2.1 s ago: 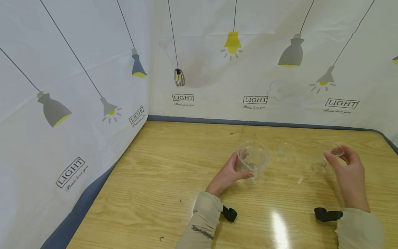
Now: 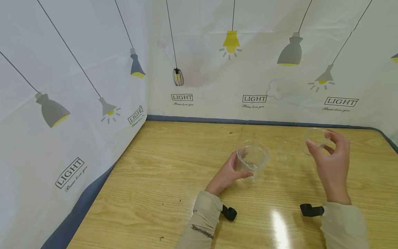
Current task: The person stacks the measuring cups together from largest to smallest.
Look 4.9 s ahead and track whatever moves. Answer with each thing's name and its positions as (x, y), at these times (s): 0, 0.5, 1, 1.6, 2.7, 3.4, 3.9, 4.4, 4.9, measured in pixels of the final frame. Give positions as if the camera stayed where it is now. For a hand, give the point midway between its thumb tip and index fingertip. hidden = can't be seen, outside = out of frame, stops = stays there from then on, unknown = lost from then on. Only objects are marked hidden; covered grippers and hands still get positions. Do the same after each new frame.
medium clear plastic measuring cup: (316, 143) (307, 141) (299, 141) (287, 141) (271, 145) (265, 147) (260, 149) (259, 150) (258, 151)
right hand: (310, 136) (303, 135) (295, 135) (284, 135) (267, 140) (261, 142) (258, 143) unknown

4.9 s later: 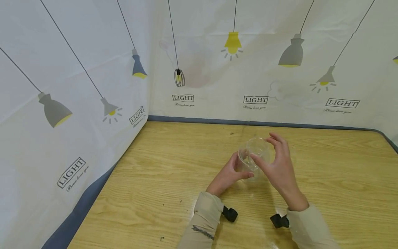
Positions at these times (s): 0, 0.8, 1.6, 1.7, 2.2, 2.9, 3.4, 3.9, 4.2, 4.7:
medium clear plastic measuring cup: (259, 152) (256, 155) (255, 157) stops
right hand: (256, 147) (254, 150) (252, 153) stops

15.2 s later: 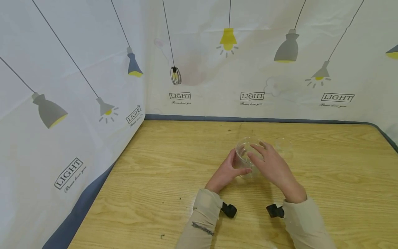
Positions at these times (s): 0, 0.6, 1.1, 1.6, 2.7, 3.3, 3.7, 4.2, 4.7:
right hand: (247, 147) (250, 148) (258, 140) (266, 138) (280, 138) (284, 139) stops

